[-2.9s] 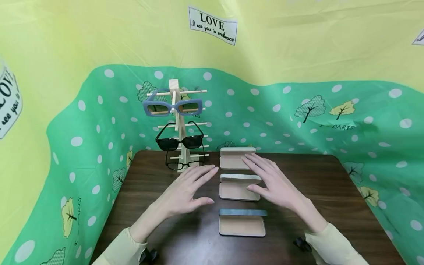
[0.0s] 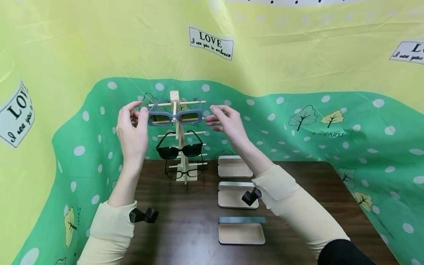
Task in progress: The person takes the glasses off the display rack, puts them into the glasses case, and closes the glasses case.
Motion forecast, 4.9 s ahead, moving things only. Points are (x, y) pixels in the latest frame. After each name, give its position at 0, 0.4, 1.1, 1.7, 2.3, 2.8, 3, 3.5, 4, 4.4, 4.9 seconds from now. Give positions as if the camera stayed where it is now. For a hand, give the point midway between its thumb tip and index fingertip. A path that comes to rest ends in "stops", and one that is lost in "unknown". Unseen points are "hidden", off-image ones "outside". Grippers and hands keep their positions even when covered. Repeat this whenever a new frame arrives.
blue-framed sunglasses: (175, 117) (175, 117) (174, 117) (178, 114) (200, 126) (220, 145) (226, 156) (230, 167) (231, 175) (233, 181) (233, 186)
left hand: (148, 104) (151, 112) (153, 115) (153, 113) (176, 118) (197, 135) (204, 146) (209, 158) (210, 164) (213, 169) (214, 175)
right hand: (216, 107) (210, 109) (206, 111) (212, 107) (233, 115) (252, 131) (257, 142) (261, 155) (260, 165) (261, 171) (260, 175)

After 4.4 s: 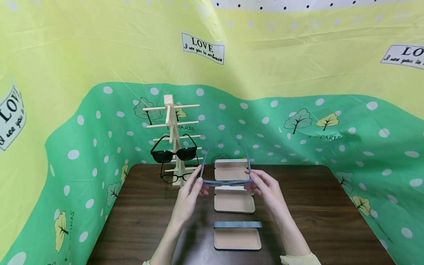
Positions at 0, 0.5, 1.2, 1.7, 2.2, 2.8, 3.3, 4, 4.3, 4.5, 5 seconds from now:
blue-framed sunglasses: (227, 183) (227, 188) (230, 193) (231, 192) (231, 193) stops
left hand: (207, 172) (207, 178) (212, 184) (214, 184) (215, 184) (216, 188) (216, 189) (216, 192) stops
right hand: (255, 173) (254, 178) (257, 184) (258, 184) (258, 185) (257, 186) (258, 187) (258, 188) (260, 187) (258, 190) (256, 191)

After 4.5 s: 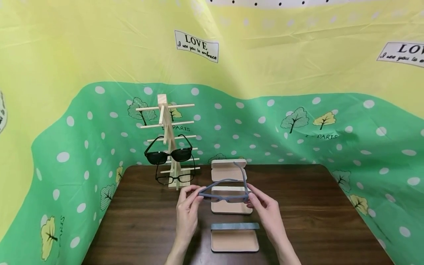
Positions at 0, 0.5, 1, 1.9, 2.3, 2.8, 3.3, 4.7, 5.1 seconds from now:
blue-framed sunglasses: (225, 197) (227, 197) (229, 197) (229, 197) (229, 197) (229, 198) (230, 201) (233, 223) (234, 230)
left hand: (210, 193) (212, 194) (215, 195) (216, 195) (216, 195) (216, 197) (217, 200) (219, 222) (220, 229)
right hand: (255, 190) (253, 192) (256, 191) (255, 194) (254, 196) (254, 199) (254, 203) (257, 225) (259, 232)

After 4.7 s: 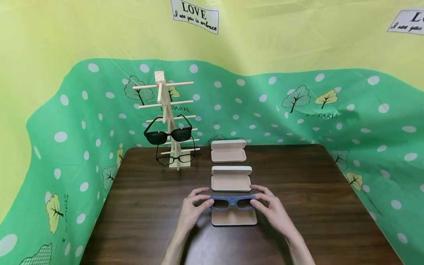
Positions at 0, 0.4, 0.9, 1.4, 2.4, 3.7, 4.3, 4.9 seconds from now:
blue-framed sunglasses: (233, 202) (235, 208) (236, 212) (234, 211) (233, 208) stops
left hand: (220, 202) (221, 208) (223, 212) (223, 211) (221, 209) (221, 209) (220, 209) (217, 207)
right hand: (257, 203) (258, 210) (259, 214) (258, 212) (259, 209) (260, 209) (261, 208) (265, 203)

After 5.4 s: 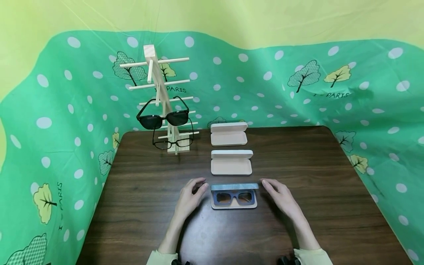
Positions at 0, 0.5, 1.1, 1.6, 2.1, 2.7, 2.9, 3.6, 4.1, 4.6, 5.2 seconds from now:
left hand: (213, 183) (217, 184) (221, 187) (222, 185) (222, 185) (221, 185) (222, 185) (222, 186) stops
right hand: (270, 181) (264, 182) (260, 186) (259, 187) (257, 185) (258, 186) (258, 187) (258, 188) stops

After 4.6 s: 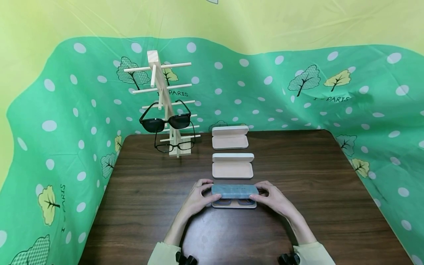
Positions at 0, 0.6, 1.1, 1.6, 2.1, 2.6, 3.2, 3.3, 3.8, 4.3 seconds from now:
left hand: (223, 191) (224, 192) (223, 194) (224, 198) (224, 200) (224, 200) (222, 197) (221, 192) (207, 176) (192, 164)
right hand: (258, 193) (258, 194) (258, 196) (257, 200) (257, 201) (257, 201) (255, 198) (256, 195) (255, 175) (244, 160)

